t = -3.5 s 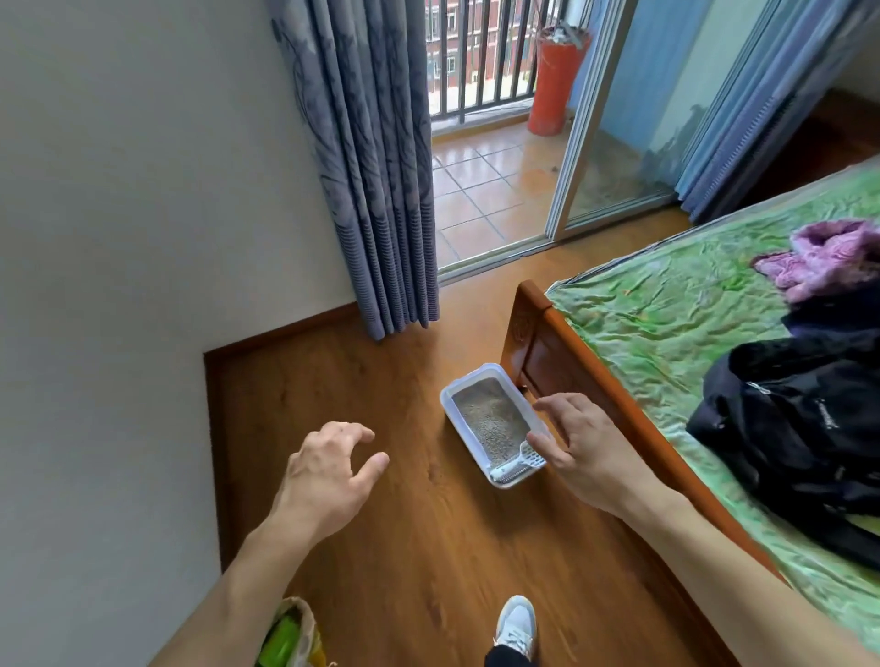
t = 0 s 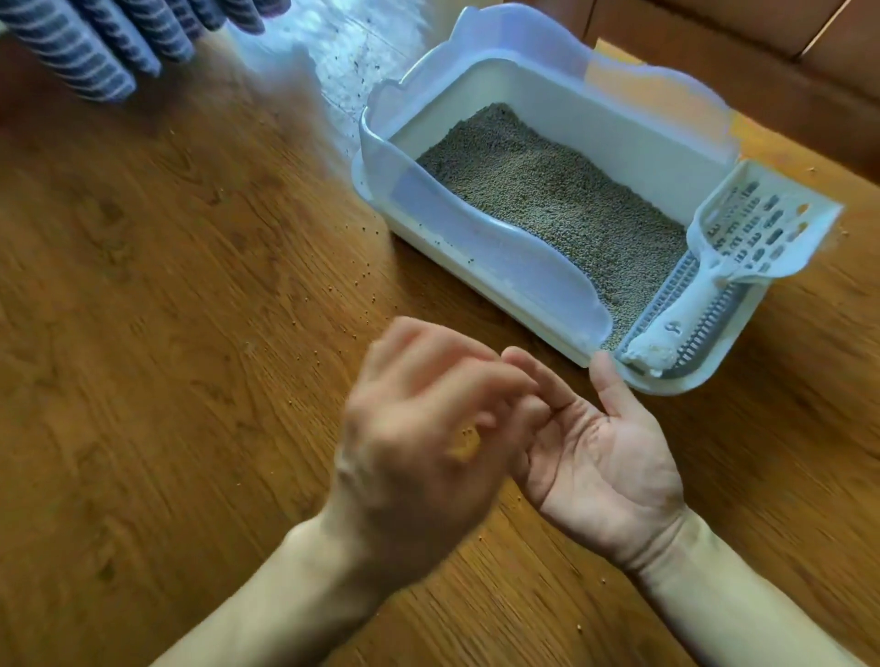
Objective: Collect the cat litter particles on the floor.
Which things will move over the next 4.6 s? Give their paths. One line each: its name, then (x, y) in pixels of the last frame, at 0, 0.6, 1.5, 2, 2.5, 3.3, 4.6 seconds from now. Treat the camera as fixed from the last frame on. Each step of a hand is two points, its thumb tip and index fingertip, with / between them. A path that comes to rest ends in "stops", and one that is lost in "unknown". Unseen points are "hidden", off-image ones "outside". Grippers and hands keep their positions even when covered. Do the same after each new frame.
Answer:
left hand: (526, 390)/(518, 393) (442, 422)/(435, 417) (399, 413)/(398, 402) (415, 421)/(409, 425) (554, 418)/(549, 416) (428, 395)/(420, 393) (387, 353)/(350, 291)
right hand: (580, 349)/(489, 370) (613, 352)/(510, 361) (585, 350)/(497, 360) (589, 350)/(502, 359) (559, 353)/(477, 369) (585, 354)/(504, 365) (563, 345)/(485, 359)

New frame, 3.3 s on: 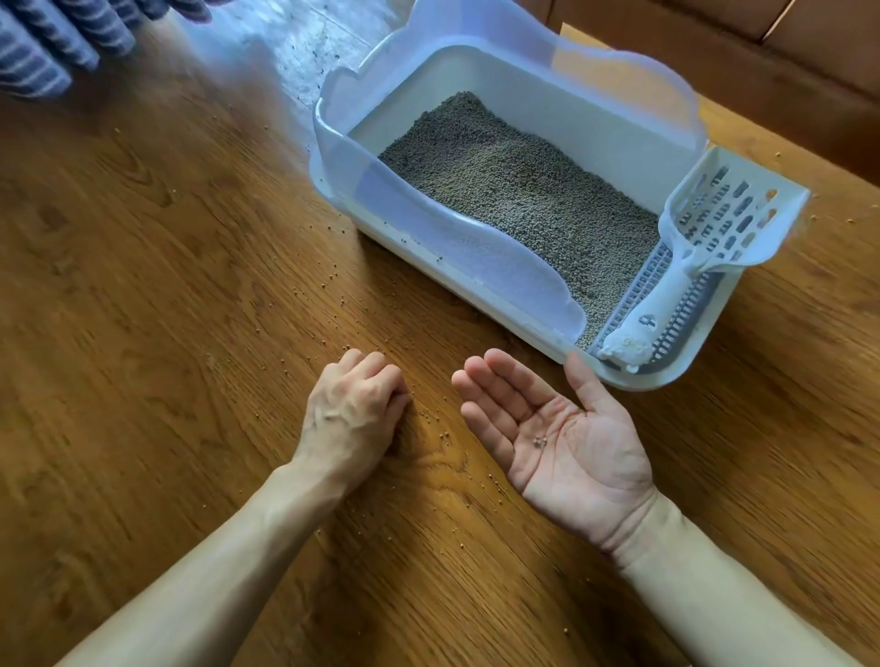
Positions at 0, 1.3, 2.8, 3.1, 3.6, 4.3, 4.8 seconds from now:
small bunch of grey cat litter granules: (539, 443) (522, 432) (522, 429) (537, 429) (538, 429) (561, 433) (555, 441)
left hand: (401, 399)/(391, 398) (355, 358)/(313, 294) (449, 440)/(431, 353) (356, 395)/(305, 327) (473, 450)/(446, 360) (413, 415)/(413, 405) (422, 373)/(420, 383)
right hand: (557, 351)/(475, 367) (536, 342)/(456, 361) (529, 340)/(449, 358) (541, 340)/(459, 355) (542, 340)/(458, 357) (570, 341)/(488, 358) (574, 350)/(490, 367)

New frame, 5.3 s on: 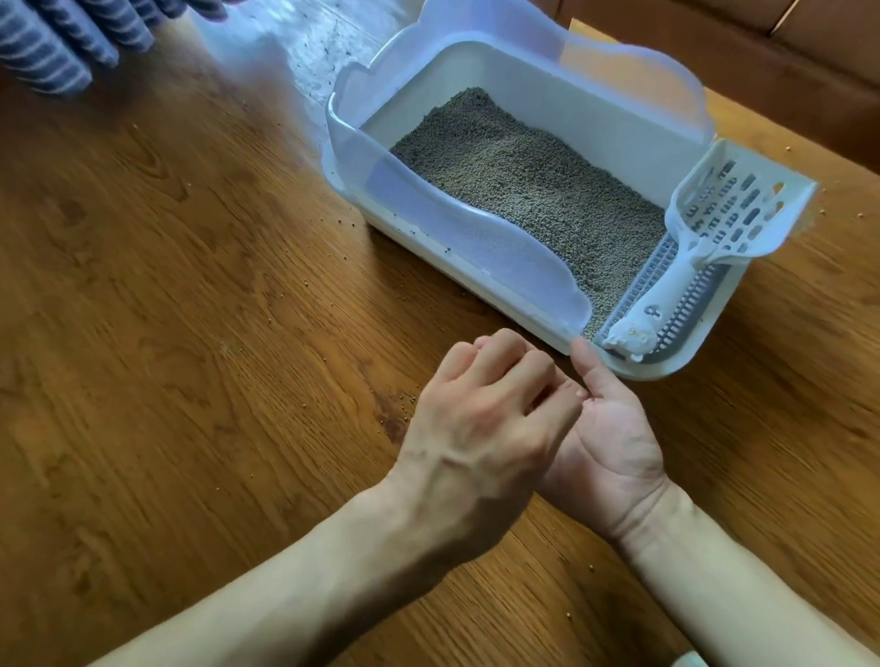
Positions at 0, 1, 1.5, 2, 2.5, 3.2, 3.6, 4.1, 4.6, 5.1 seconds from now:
small bunch of grey cat litter granules: (566, 427) (575, 424) (580, 426) (584, 427) (573, 432) (587, 431) (595, 431) (588, 431) (577, 438) (553, 431)
left hand: (554, 393)/(547, 400) (448, 405)/(443, 418) (555, 400)/(544, 399) (446, 399)/(446, 357) (432, 387)/(444, 388) (561, 398)/(565, 405) (477, 378)/(465, 310) (470, 365)/(469, 372) (505, 345)/(508, 347) (487, 349)/(492, 355)
right hand: (557, 344)/(488, 350) (591, 340)/(508, 349) (542, 355)/(476, 363) (581, 354)/(514, 352) (569, 359)/(506, 361) (548, 361)/(494, 360) (593, 360)/(530, 355) (588, 359)/(528, 359) (579, 364)/(524, 366) (550, 362)/(489, 360)

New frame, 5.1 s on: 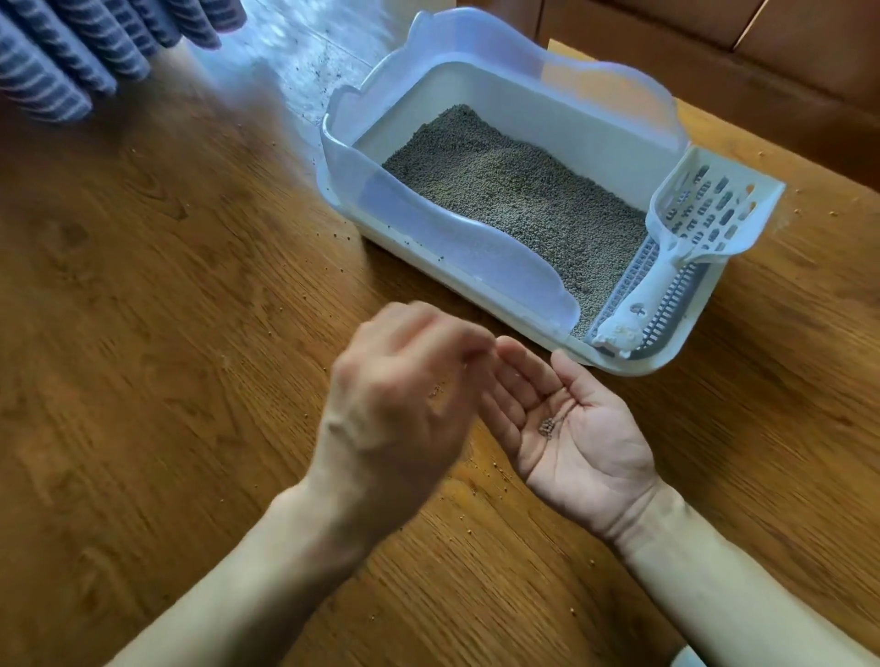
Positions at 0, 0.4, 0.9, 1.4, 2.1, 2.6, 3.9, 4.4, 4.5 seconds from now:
small bunch of grey cat litter granules: (547, 426) (574, 428) (586, 429) (558, 432) (516, 437) (525, 440) (536, 441) (565, 431) (566, 432)
left hand: (480, 346)/(484, 352) (437, 400)/(443, 376) (426, 381)/(438, 390) (559, 417)/(570, 410) (390, 492)/(394, 473) (400, 508)/(391, 527) (515, 401)/(512, 399) (428, 445)/(425, 434) (430, 442)/(425, 435)
right hand: (542, 360)/(484, 360) (573, 360)/(511, 356) (588, 360)/(529, 358) (558, 366)/(503, 359) (514, 365)/(455, 367) (522, 367)/(464, 370) (528, 370)/(469, 371) (561, 366)/(497, 360) (561, 366)/(496, 362)

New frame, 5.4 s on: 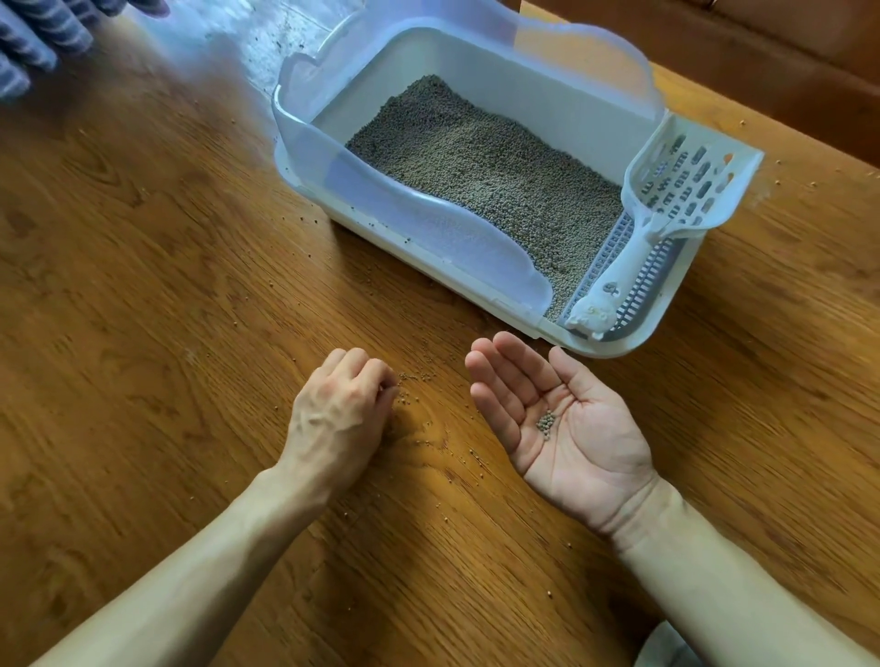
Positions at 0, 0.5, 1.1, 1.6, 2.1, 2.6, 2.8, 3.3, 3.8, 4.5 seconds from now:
left hand: (388, 390)/(382, 386) (402, 382)/(394, 388) (442, 352)/(437, 358) (405, 328)/(407, 325) (412, 375)/(417, 380) (413, 329)/(415, 336) (520, 370)/(518, 372) (428, 325)/(422, 304) (469, 391)/(415, 329) (484, 419)/(466, 346)
right hand: (540, 354)/(480, 352) (543, 355)/(484, 353) (544, 357)/(490, 356) (551, 353)/(488, 350) (554, 347)/(494, 345) (559, 349)/(502, 350) (529, 350)/(488, 358) (551, 356)/(493, 357) (555, 353)/(502, 352) (558, 348)/(501, 346)

